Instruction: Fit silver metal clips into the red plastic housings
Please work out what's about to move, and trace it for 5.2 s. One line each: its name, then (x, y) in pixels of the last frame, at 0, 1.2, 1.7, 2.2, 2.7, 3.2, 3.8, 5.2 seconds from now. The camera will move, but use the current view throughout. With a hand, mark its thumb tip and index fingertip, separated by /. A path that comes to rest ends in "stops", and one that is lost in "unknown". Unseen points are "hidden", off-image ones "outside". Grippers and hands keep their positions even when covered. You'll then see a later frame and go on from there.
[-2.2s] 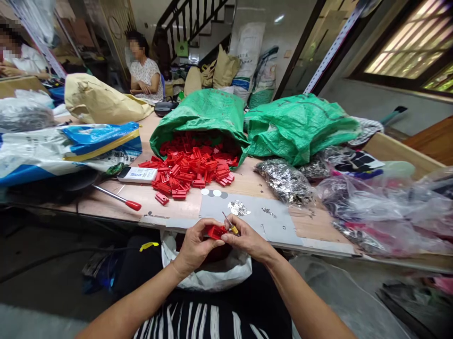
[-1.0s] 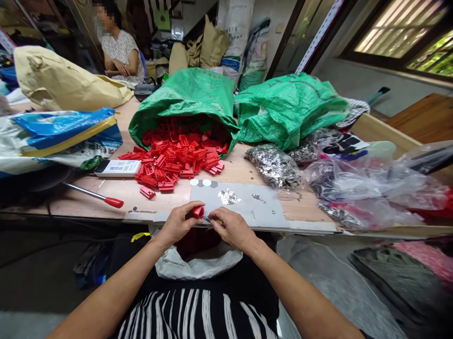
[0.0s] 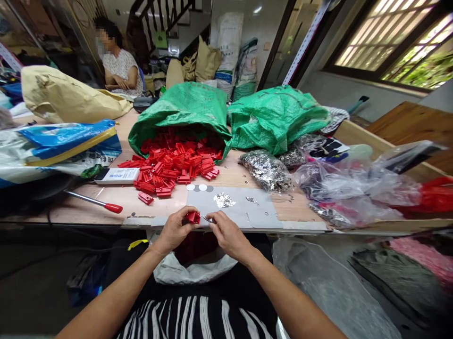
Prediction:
small yellow-handled screwdriver: (209, 219) (202, 229) (201, 232) (201, 236) (201, 239) (266, 203) (264, 204) (217, 226)
red plastic housing: (193, 218) (192, 243) hidden hidden hidden hidden hidden hidden
red plastic housing: (164, 192) (164, 192) (164, 192) (170, 198) (187, 247) (192, 247) (196, 236) (195, 232)
left hand: (198, 224)/(198, 213) (193, 235)/(190, 240) (190, 248)/(189, 244) (187, 243)/(188, 241) (184, 236)/(195, 236) (192, 244)/(195, 233) (198, 239)/(192, 226) (200, 239)/(196, 225)
right hand: (212, 225)/(206, 220) (203, 225)/(197, 227) (175, 206)/(172, 192) (173, 203)/(174, 196) (199, 246)/(190, 239) (264, 206)/(262, 203) (257, 205)/(257, 205) (205, 230)/(210, 229)

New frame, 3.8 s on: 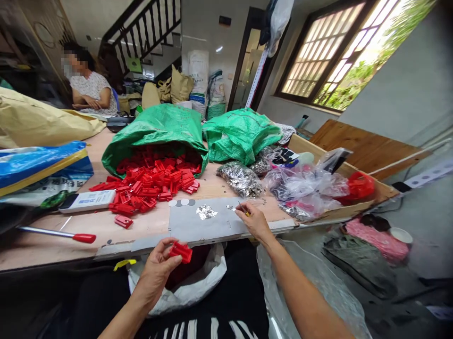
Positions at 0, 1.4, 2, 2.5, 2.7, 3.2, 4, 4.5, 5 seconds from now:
small yellow-handled screwdriver: (241, 209) (201, 237) (215, 218) (218, 209) (217, 209) (223, 205) (199, 231) stops
red plastic housing: (181, 251) (179, 246) (179, 248) (179, 249) (180, 249) (179, 245) (181, 242) stops
left hand: (183, 253)/(176, 241) (185, 253)/(180, 239) (185, 252)/(181, 241) (184, 253)/(179, 243) (185, 252)/(179, 242) (183, 248)/(178, 239) (186, 247)/(185, 232) (184, 243)/(179, 231) (182, 244)/(179, 231)
right hand: (236, 211)/(236, 211) (189, 242)/(194, 241) (211, 222)/(210, 224) (216, 212)/(215, 211) (216, 212)/(215, 212) (221, 208)/(219, 208) (189, 236)/(190, 234) (189, 234)/(194, 234) (187, 242)/(193, 235)

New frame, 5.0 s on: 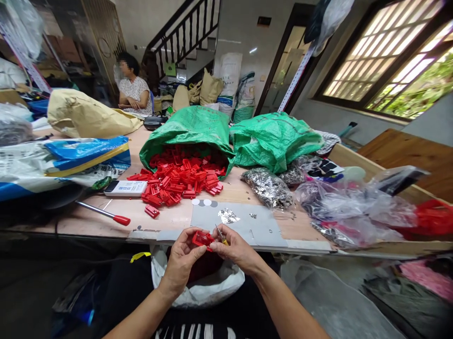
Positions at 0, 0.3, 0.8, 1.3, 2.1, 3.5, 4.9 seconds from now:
small yellow-handled screwdriver: (222, 237) (223, 233) (217, 228) (214, 239) (209, 238) (214, 234) (208, 243)
red plastic housing: (203, 239) (203, 239) (201, 235) (201, 231) (200, 233) (195, 234) (201, 248)
left hand: (206, 245)/(202, 231) (206, 245)/(202, 231) (206, 241)/(206, 229) (202, 238)/(206, 228) (200, 239)/(206, 228) (203, 238)/(202, 229) (195, 242)/(196, 244)
right hand: (211, 243)/(215, 238) (216, 237)/(215, 239) (216, 232)/(213, 232) (216, 240)/(211, 238) (212, 239)/(208, 240) (215, 237)/(210, 235) (203, 249)/(201, 241)

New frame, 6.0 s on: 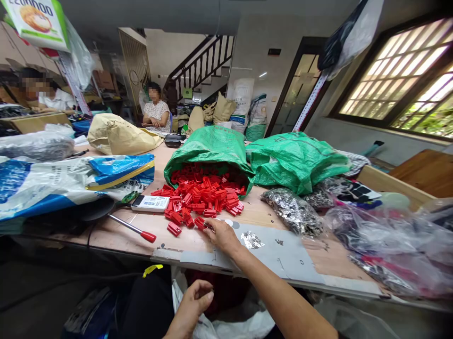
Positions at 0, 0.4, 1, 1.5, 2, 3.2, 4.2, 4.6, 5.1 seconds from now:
small yellow-handled screwdriver: (232, 276) (231, 277) (290, 250) (286, 245) (290, 246) (273, 256) (278, 261) (281, 261) (290, 262)
red plastic housing: (200, 223) (216, 273) (219, 283) (218, 282) (218, 288) (255, 274) (262, 271) (260, 267) (257, 258)
left hand: (214, 291)/(211, 288) (215, 277)/(214, 264) (225, 284)/(216, 272) (224, 284)/(215, 272) (224, 286)/(216, 277) (259, 261)/(256, 259) (268, 258)/(262, 261) (267, 255)/(264, 259) (258, 251)/(263, 249)
right hand: (206, 230)/(203, 226) (226, 282)/(221, 281) (289, 255)/(285, 250) (284, 247)/(281, 244) (288, 246)/(284, 244) (265, 255)/(263, 253) (270, 258)/(270, 258) (273, 257)/(273, 259) (283, 258)/(282, 259)

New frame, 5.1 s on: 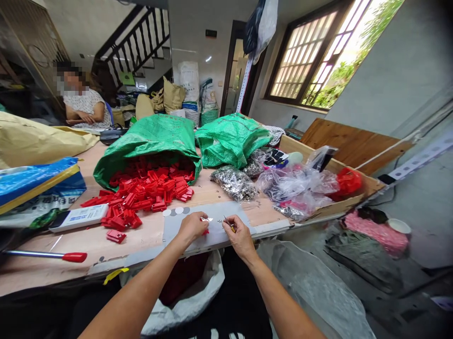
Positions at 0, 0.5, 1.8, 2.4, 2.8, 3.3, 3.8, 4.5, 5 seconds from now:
small yellow-handled screwdriver: (229, 224) (220, 227) (211, 229) (221, 217) (199, 250) (198, 252) stops
red plastic housing: (205, 231) (191, 231) (174, 276) (177, 275) (181, 273) (181, 272) (173, 257) (176, 261) (183, 267)
small silver metal clip: hidden (195, 222) (183, 260) (184, 259) (185, 257) (185, 257) (190, 252) (187, 256) hidden
left hand: (205, 224)/(209, 221) (196, 224)/(198, 224) (180, 259)/(179, 268) (181, 258)/(180, 268) (185, 256)/(185, 265) (184, 256)/(185, 263) (180, 261)/(173, 241) (181, 264)/(179, 248) (185, 266)/(189, 255)
right hand: (224, 223)/(225, 224) (214, 227)/(214, 228) (210, 234)/(208, 230) (220, 219)/(218, 217) (191, 254)/(189, 252) (187, 254)/(191, 256) (193, 251)/(193, 253) (190, 254)/(187, 256) (184, 259)/(192, 256)

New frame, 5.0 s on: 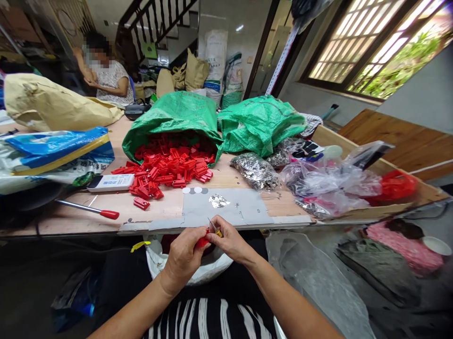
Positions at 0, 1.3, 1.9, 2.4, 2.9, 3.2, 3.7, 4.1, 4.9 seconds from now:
small yellow-handled screwdriver: (215, 229) (229, 198) (222, 207) (215, 215) (214, 216) (216, 213) (210, 217) (207, 219) (205, 221)
red plastic housing: (203, 241) (196, 233) (198, 223) (198, 222) (197, 223) (196, 220) (193, 214) stops
left hand: (205, 241)/(210, 232) (201, 238)/(197, 222) (202, 228)/(197, 218) (200, 225)/(199, 214) (200, 225)/(200, 215) (200, 224)/(197, 214) (195, 219)/(200, 206) (197, 221)/(204, 207) (197, 221)/(203, 211)
right hand: (205, 234)/(212, 233) (232, 202)/(231, 201) (215, 211)/(217, 213) (206, 215)/(208, 219) (203, 217)/(209, 220) (208, 213)/(212, 219) (209, 220)/(204, 216) (209, 223)/(203, 221) (208, 222)/(204, 223)

